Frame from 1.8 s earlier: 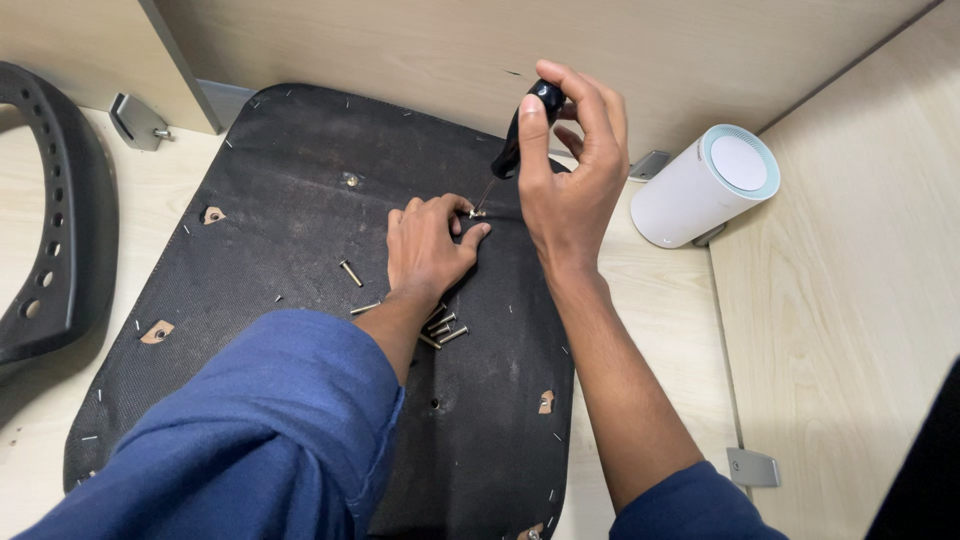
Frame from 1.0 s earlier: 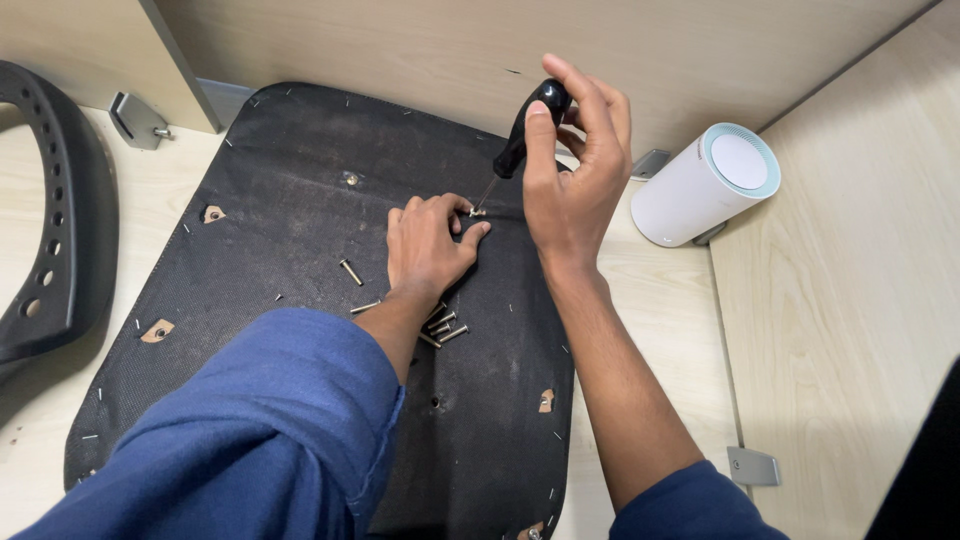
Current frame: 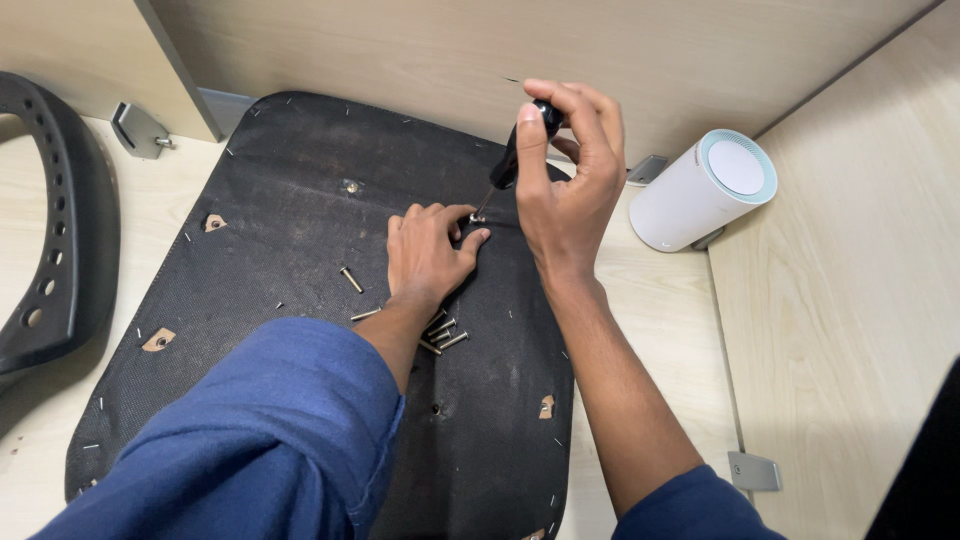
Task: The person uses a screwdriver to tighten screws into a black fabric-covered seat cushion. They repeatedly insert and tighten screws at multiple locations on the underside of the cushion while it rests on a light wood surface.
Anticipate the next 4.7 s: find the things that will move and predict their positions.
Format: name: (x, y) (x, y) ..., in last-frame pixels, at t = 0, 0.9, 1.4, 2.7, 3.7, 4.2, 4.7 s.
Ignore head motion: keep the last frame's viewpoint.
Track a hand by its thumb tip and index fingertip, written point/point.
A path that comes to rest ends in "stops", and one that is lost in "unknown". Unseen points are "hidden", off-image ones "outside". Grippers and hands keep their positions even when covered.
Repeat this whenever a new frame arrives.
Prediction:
right hand: (532, 113)/(526, 90) (549, 110)/(540, 80) (526, 115)/(532, 80) (544, 117)/(549, 77) (520, 115)/(531, 78) (524, 113)/(533, 84) (541, 114)/(541, 89)

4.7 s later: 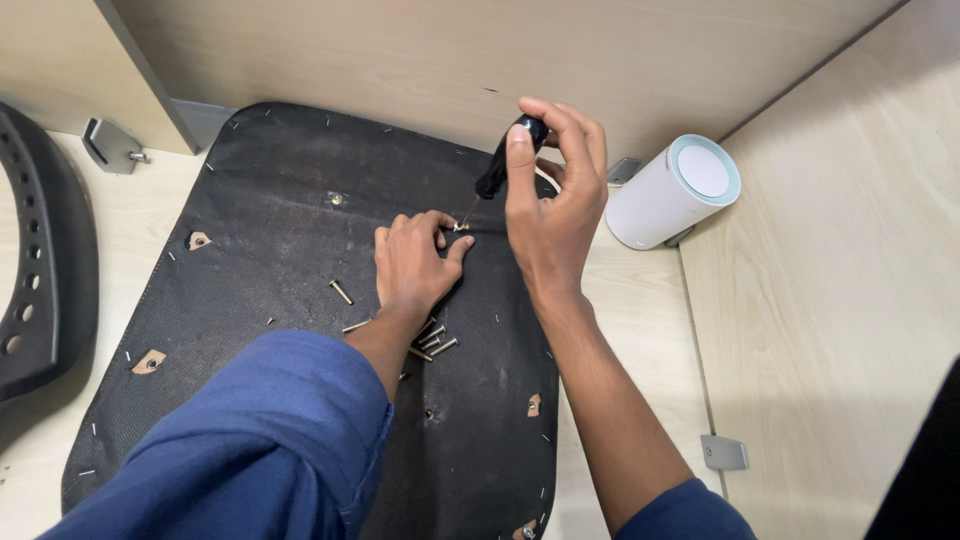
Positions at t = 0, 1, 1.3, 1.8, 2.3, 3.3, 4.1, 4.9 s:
black-handled screwdriver: (495, 171) (514, 171) (504, 178) (504, 168) (501, 164) (507, 167) (510, 167) (525, 176)
silver screw: (458, 226) (461, 216) (464, 214) (470, 216) (469, 219) (472, 215) (477, 214) (464, 217)
right hand: (521, 132)/(520, 108) (555, 145)/(557, 107) (523, 143)/(533, 119) (528, 130)/(530, 103) (528, 127)/(529, 102) (539, 135)/(545, 95) (540, 132)/(542, 94) (544, 141)/(570, 107)

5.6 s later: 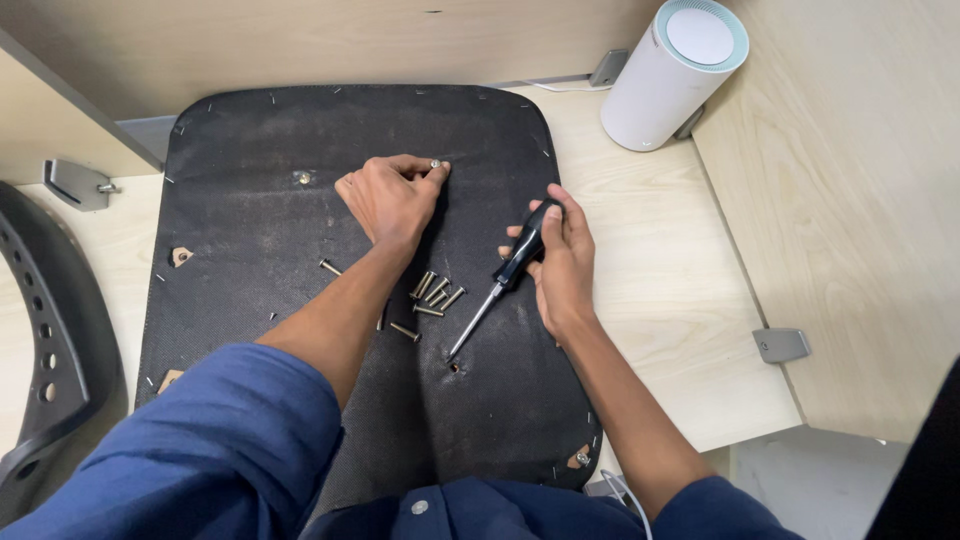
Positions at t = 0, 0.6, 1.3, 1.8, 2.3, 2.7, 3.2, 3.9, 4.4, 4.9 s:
black-handled screwdriver: (511, 270) (512, 273) (510, 276) (549, 285) (587, 294) (579, 290) (565, 238) (310, 146) (259, 88) (252, 90)
black fabric seat cushion: (363, 293) (363, 293) (363, 293) (374, 256) (377, 259) (372, 259) (375, 258) (363, 281) stops
silver screw: (435, 165) (381, 174) (390, 259) stops
silver screw: (303, 179) (303, 179) (303, 179) (303, 179) (303, 179) (303, 179) (303, 179) (303, 179) (303, 179) (284, 167)
left hand: (443, 165)/(428, 167) (404, 176)/(397, 176) (254, 275)/(229, 252) (143, 357)/(147, 337) (148, 344)/(147, 330) (211, 349)/(158, 354) (233, 372)/(190, 389) (255, 196)/(248, 181) (273, 187)/(255, 170) (282, 190)/(264, 170)
right hand: (554, 209)/(546, 187) (544, 211)/(537, 191) (547, 216)/(545, 198) (575, 222)/(566, 212) (532, 257)/(567, 225) (526, 248)/(558, 218) (525, 191)/(545, 175) (274, 85)/(305, 60) (217, 25)/outside (201, 27)/outside

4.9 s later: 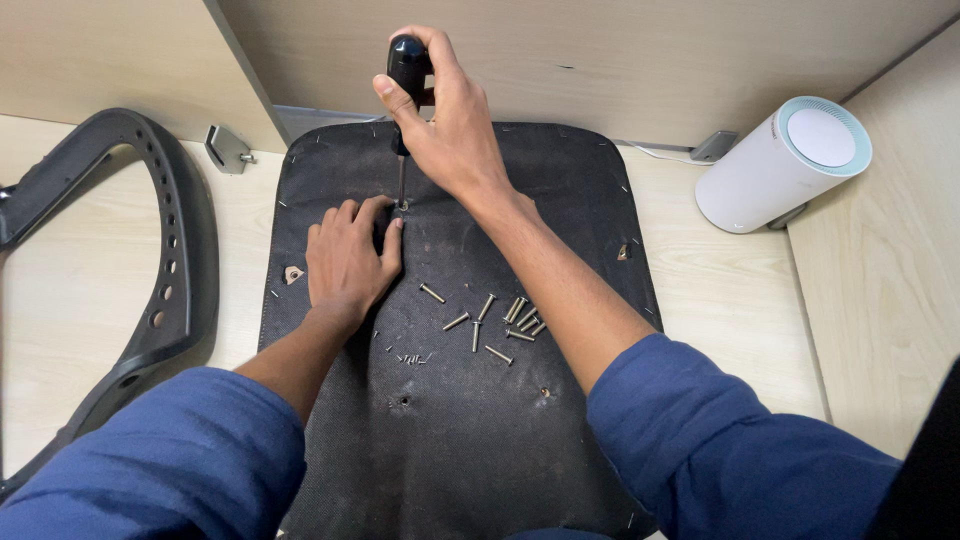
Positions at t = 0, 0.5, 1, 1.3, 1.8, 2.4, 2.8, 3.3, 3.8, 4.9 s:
black-handled screwdriver: (402, 138) (399, 138) (397, 139) (404, 141) (405, 142) (390, 141) (406, 137) (390, 141) (384, 140) (387, 91)
right hand: (375, 80)/(394, 43) (372, 75)/(393, 37) (365, 80)/(381, 40) (379, 88)/(399, 50) (379, 87)/(397, 47) (380, 37)/(368, 72) (406, 39)/(393, 82) (358, 41)/(364, 97) (375, 33)/(359, 83) (349, 39)/(355, 42)

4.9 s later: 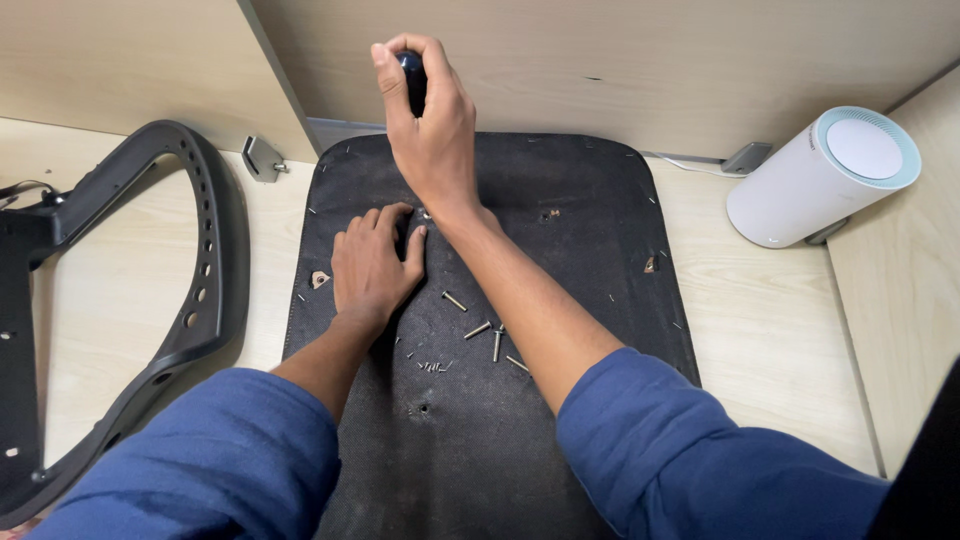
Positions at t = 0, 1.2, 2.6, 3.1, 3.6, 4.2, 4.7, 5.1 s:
black-handled screwdriver: (414, 102) (406, 113) (407, 122) (415, 115) (415, 113) (419, 110) (412, 126) (419, 121)
right hand: (379, 53)/(385, 55) (372, 88)/(370, 56) (408, 72)/(387, 55) (405, 80)/(388, 52) (385, 82)/(379, 60) (400, 84)/(393, 52) (390, 86)/(387, 58) (398, 89)/(398, 60)

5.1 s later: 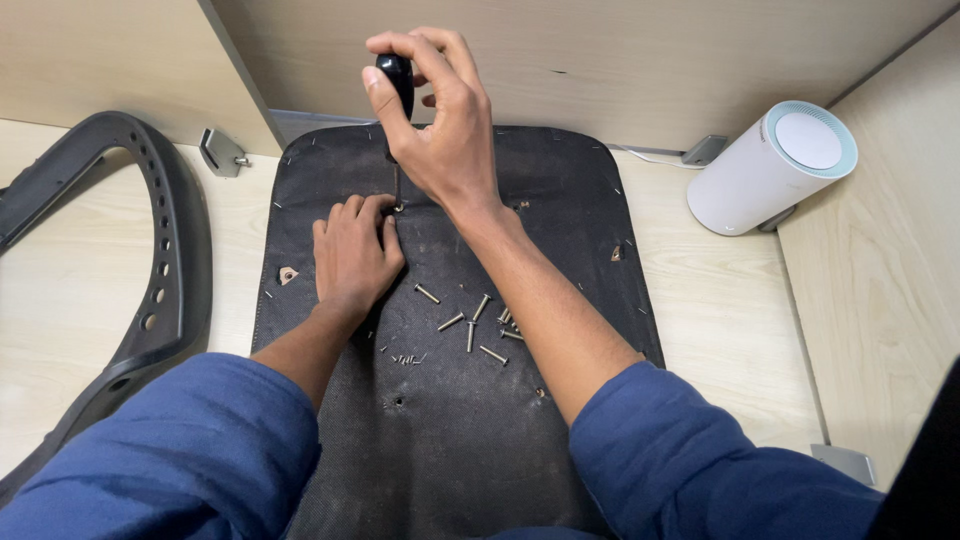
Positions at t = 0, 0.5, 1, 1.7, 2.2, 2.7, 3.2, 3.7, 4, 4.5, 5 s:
black-handled screwdriver: (396, 114) (394, 132) (393, 132) (395, 119) (389, 134) (389, 135) (390, 117) (389, 116) (394, 138) stops
right hand: (374, 81)/(374, 51) (393, 73)/(377, 39) (393, 70)/(371, 35) (368, 78)/(371, 48) (381, 66)/(364, 41) (385, 57)/(367, 35) (369, 72)/(364, 41) (356, 79)/(361, 56) (394, 65)/(377, 38) (373, 83)/(365, 48) (378, 85)/(372, 55)

